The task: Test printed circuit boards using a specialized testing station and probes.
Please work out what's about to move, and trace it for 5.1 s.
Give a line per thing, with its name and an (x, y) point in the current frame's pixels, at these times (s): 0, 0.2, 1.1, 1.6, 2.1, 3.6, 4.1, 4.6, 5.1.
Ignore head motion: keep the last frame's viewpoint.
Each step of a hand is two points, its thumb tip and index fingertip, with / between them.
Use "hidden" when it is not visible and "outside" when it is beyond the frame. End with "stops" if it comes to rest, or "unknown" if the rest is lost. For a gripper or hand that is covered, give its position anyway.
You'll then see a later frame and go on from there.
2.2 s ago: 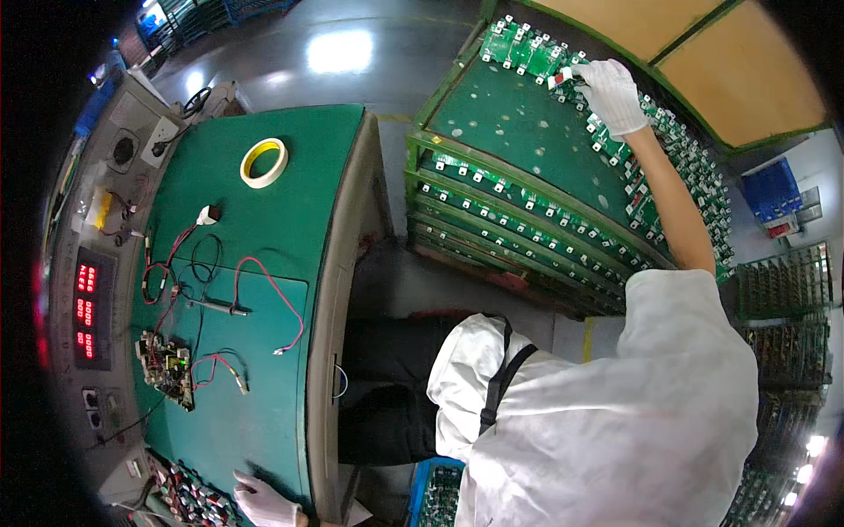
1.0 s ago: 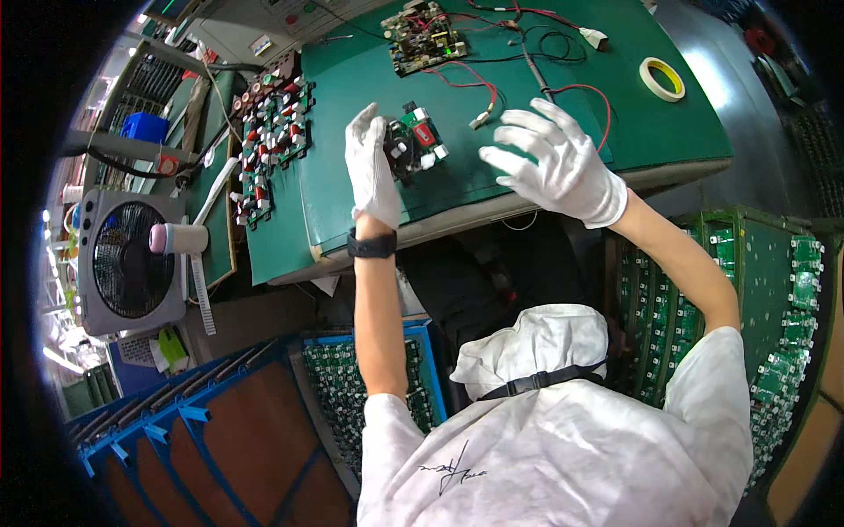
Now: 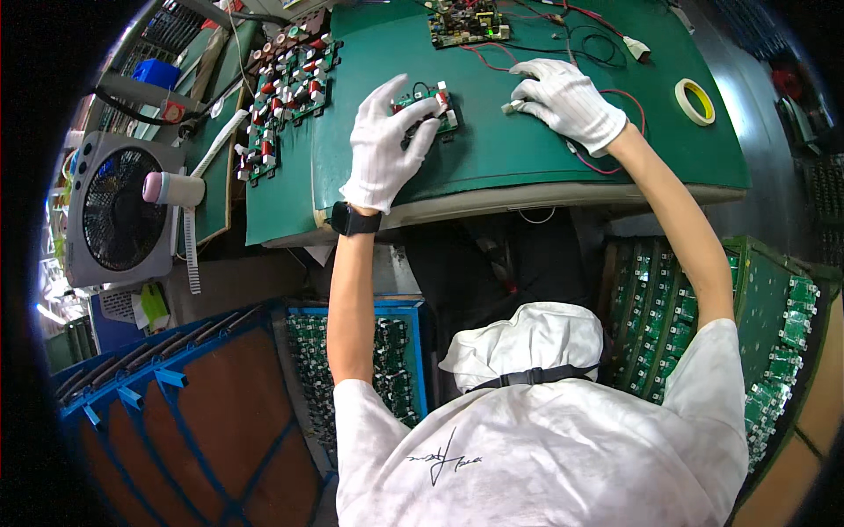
grey test probe with red lead: (571, 55) (571, 55) (571, 55) (571, 55) (571, 55) (612, 69) (507, 93) (456, 37) (434, 56)
red test cable with small white connector: (512, 107) (495, 95) (452, 113) (444, 107) stops
left hand: (429, 121)/(430, 103) (436, 120)/(437, 102) (439, 122)/(440, 108) (439, 119)/(437, 99) (433, 117)/(432, 104) (421, 147)/(432, 133) (395, 85)/(398, 75) (410, 89)/(414, 77) (410, 98)/(408, 88)
right hand: (522, 103)/(518, 92) (509, 97)/(504, 87) (470, 108)/(476, 97) (464, 102)/(466, 89) (454, 101)/(451, 90) (646, 56)/(618, 42) (508, 98)/(518, 84) (447, 27)/(445, 22) (428, 51)/(428, 43)

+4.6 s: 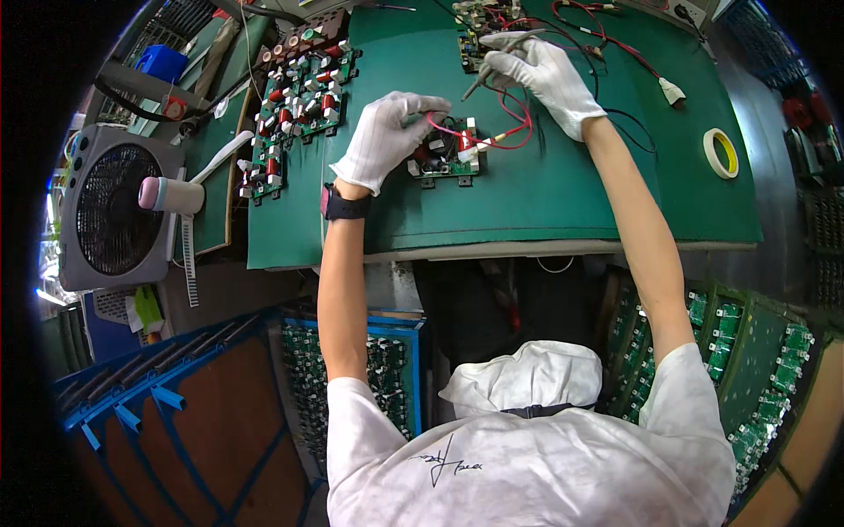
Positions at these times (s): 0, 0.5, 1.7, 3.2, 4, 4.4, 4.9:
grey test probe with red lead: (493, 66) (465, 83) (464, 82) (429, 88) (424, 93) stops
left hand: (435, 117)/(441, 103) (435, 127)/(432, 115) (435, 129)/(436, 119) (434, 179)/(439, 164) (433, 180)/(444, 166) (431, 180)/(440, 167) (430, 184)/(436, 168)
right hand: (486, 54)/(481, 45) (459, 77)/(458, 65) (462, 89)/(451, 80) (423, 75)/(421, 72) (419, 85)/(421, 80) stops

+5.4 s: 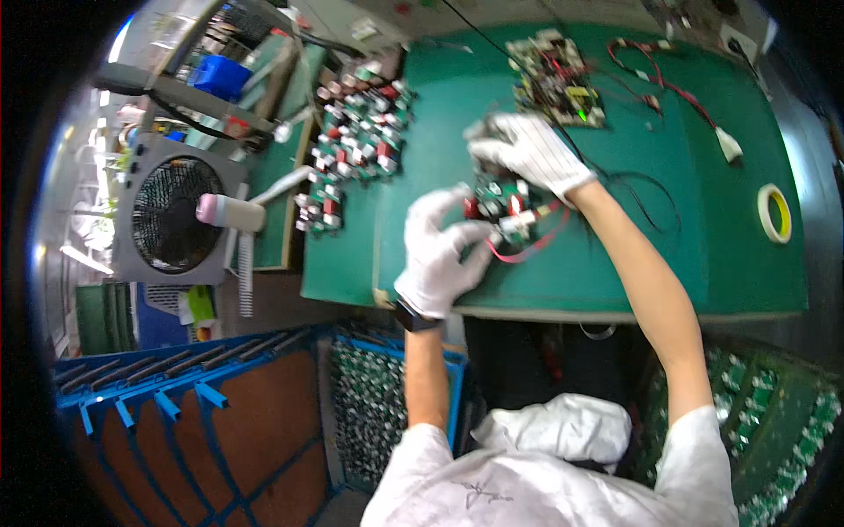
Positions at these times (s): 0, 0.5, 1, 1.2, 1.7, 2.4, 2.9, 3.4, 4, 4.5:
grey test probe with red lead: (481, 148) (488, 152) (496, 156) (524, 123) (579, 284) (562, 273) (547, 281) (545, 271) (541, 272) hidden
left hand: (490, 238)/(490, 228) (495, 241)/(494, 231) (502, 244)/(502, 235) (495, 239)/(498, 233) (460, 186)/(458, 174) (502, 180)/(500, 169) (500, 184)/(498, 171) (500, 181)/(499, 172) (501, 191)/(503, 185) (501, 188)/(501, 180)
right hand: (485, 150)/(480, 142) (485, 153)/(480, 146) (496, 152)/(492, 144) (528, 126)/(520, 114) (593, 290)/(605, 270) (549, 269)/(566, 261) (542, 282)/(533, 270) (546, 275)/(531, 263) (543, 285)/(532, 269) unknown

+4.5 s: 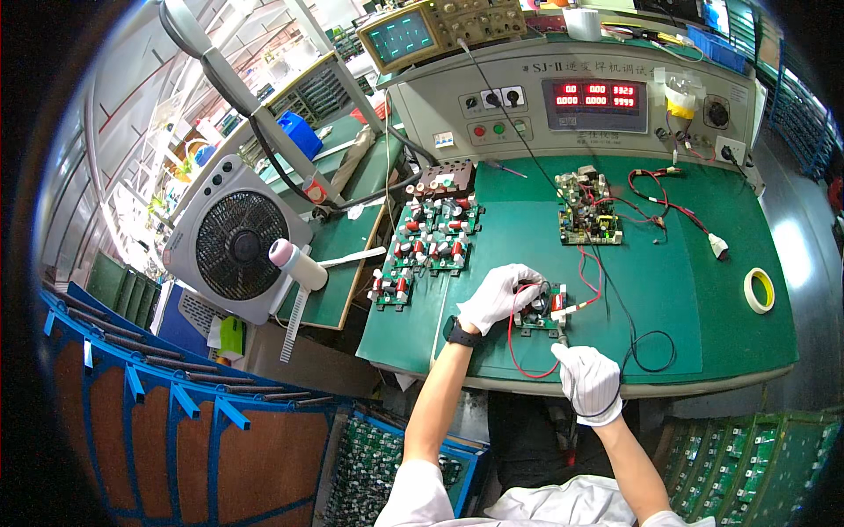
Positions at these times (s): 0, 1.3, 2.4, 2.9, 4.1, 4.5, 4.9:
grey test probe with red lead: hidden (553, 348) (542, 353) (545, 349) (694, 272) (678, 275) (678, 275)
left hand: (537, 289)/(538, 284) (540, 283)/(539, 276) (539, 288)/(539, 285) (537, 286)/(537, 280) (580, 318)/(594, 292) (506, 304)/(507, 267) (515, 265)/(511, 228)

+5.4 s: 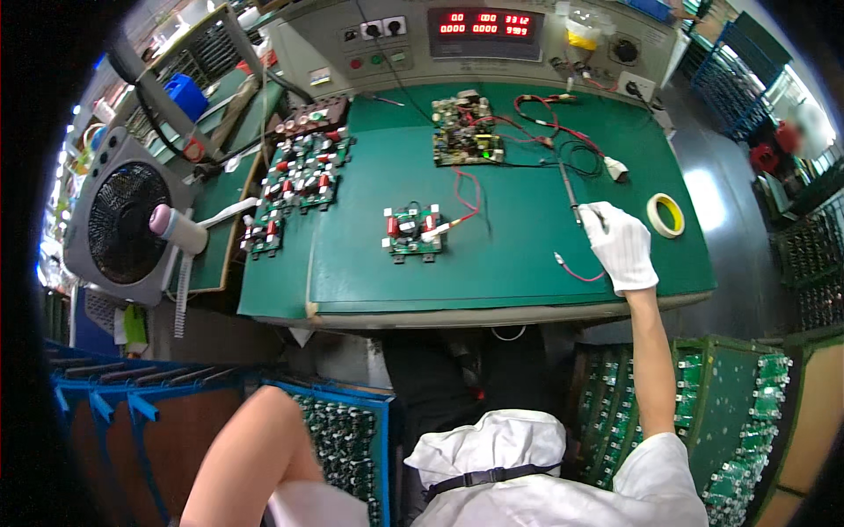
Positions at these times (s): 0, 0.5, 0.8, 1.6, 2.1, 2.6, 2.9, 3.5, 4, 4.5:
green circuit board with red capacitors: (414, 232) (420, 232) (417, 231) (420, 231) (417, 236) (422, 232) (398, 236) (294, 241) (289, 248) hidden
red test cable with small white connector: (435, 232) (438, 233) (436, 231) (435, 237) (466, 246) stops
left hand: (305, 259)/(297, 226) (430, 246)/(429, 222) (426, 244)/(426, 225) (434, 244)/(430, 232) (404, 250)/(402, 217) (425, 236)/(404, 221) (391, 237)/(377, 221) (300, 242)/(288, 233) (301, 264)/(282, 236) (562, 237)/(578, 167)
right hand: (585, 213)/(588, 213) (455, 238)/(449, 215) (440, 236)/(445, 223) (450, 235)/(449, 228) (572, 204)/(571, 184) (620, 219)/(617, 211) (618, 221)/(616, 213) (615, 221)/(613, 215) (610, 224)/(607, 215) (622, 249)/(621, 242)

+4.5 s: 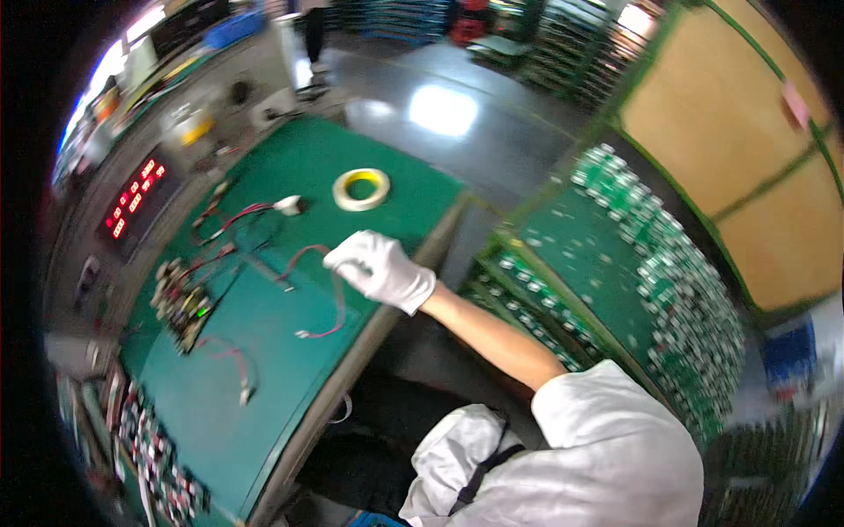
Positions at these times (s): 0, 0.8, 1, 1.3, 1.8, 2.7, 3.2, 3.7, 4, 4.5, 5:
green circuit board with red capacitors: hidden hidden hidden hidden (690, 270) (222, 325) (197, 361) (219, 360) stops
left hand: (201, 413)/(164, 356) (463, 352)/(459, 317) (348, 312)/(347, 280) (233, 294)/(238, 288) (251, 298)/(253, 296) (189, 324)/(215, 296) (160, 351)/(180, 328) (184, 343)/(199, 327) (184, 346)/(199, 331) (188, 341)/(205, 330) (187, 339)/(206, 327)
right hand: (347, 264)/(340, 260) (662, 285)/(680, 277) (664, 285)/(675, 277) (667, 292)/(679, 281) (681, 271)/(692, 263) (247, 339)/(230, 336) (265, 229)/(264, 225) (310, 192)/(311, 210) (303, 194)/(303, 209) (308, 195)/(313, 208) (309, 195)/(319, 213)

